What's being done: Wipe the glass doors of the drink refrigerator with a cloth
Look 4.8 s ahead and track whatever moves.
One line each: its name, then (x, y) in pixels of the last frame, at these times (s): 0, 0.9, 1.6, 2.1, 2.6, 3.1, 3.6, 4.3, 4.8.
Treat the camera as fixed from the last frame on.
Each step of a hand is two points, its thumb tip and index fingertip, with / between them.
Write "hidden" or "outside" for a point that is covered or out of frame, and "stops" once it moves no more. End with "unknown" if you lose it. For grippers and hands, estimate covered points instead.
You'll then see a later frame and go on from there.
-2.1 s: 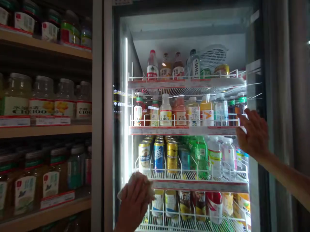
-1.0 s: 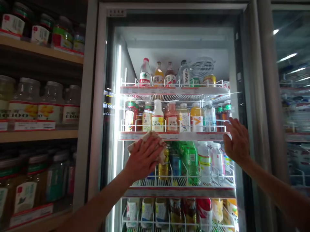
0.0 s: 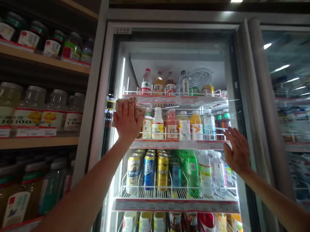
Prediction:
beige wiping cloth: (128, 110) (156, 112) (184, 139) (177, 127) (170, 136) (210, 147) (228, 162) (188, 177) (198, 183)
left hand: (148, 119)/(142, 106) (173, 127)/(172, 113) (192, 153)/(192, 132) (146, 133)/(143, 117) (147, 134)/(143, 118) (148, 147)/(146, 132) (148, 154)/(147, 140) (147, 160)/(146, 145) (145, 183)/(146, 169)
right hand: (224, 143)/(223, 132) (225, 143)/(223, 132) (213, 147)/(211, 132) (173, 132)/(175, 119) (174, 139)/(171, 126) (201, 154)/(200, 140) (209, 168)/(211, 153) (191, 185)/(187, 169) (198, 195)/(193, 177)

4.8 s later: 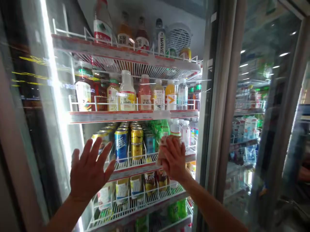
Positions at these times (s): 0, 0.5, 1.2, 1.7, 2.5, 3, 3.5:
beige wiping cloth: (169, 149) (195, 142) (155, 168) (144, 171) (188, 129) (166, 129) (150, 144)
right hand: (168, 158)/(164, 145) (187, 148)/(191, 135) (156, 174)/(153, 160) (148, 177)/(142, 163) (178, 138)/(182, 124) (163, 138)/(163, 123) (156, 146)/(151, 134)

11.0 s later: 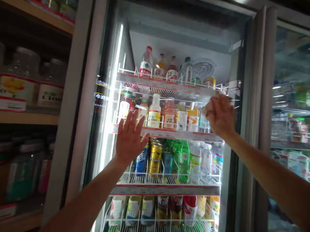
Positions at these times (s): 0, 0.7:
beige wiping cloth: (216, 105) (175, 110)
right hand: (208, 111)/(211, 98) (173, 119)/(170, 105)

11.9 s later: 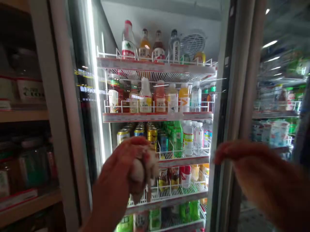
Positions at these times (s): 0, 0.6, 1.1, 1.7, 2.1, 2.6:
beige wiping cloth: (143, 169) (200, 108) (171, 103) (207, 89) (207, 92) (217, 86)
left hand: (149, 146)/(153, 145) (132, 130)/(128, 115) (132, 131)/(128, 117) stops
right hand: (213, 182)/(205, 160) (190, 116)/(194, 103) (175, 107)/(170, 97) (196, 96)/(199, 83) (199, 97)/(202, 82) (205, 92)/(214, 78)

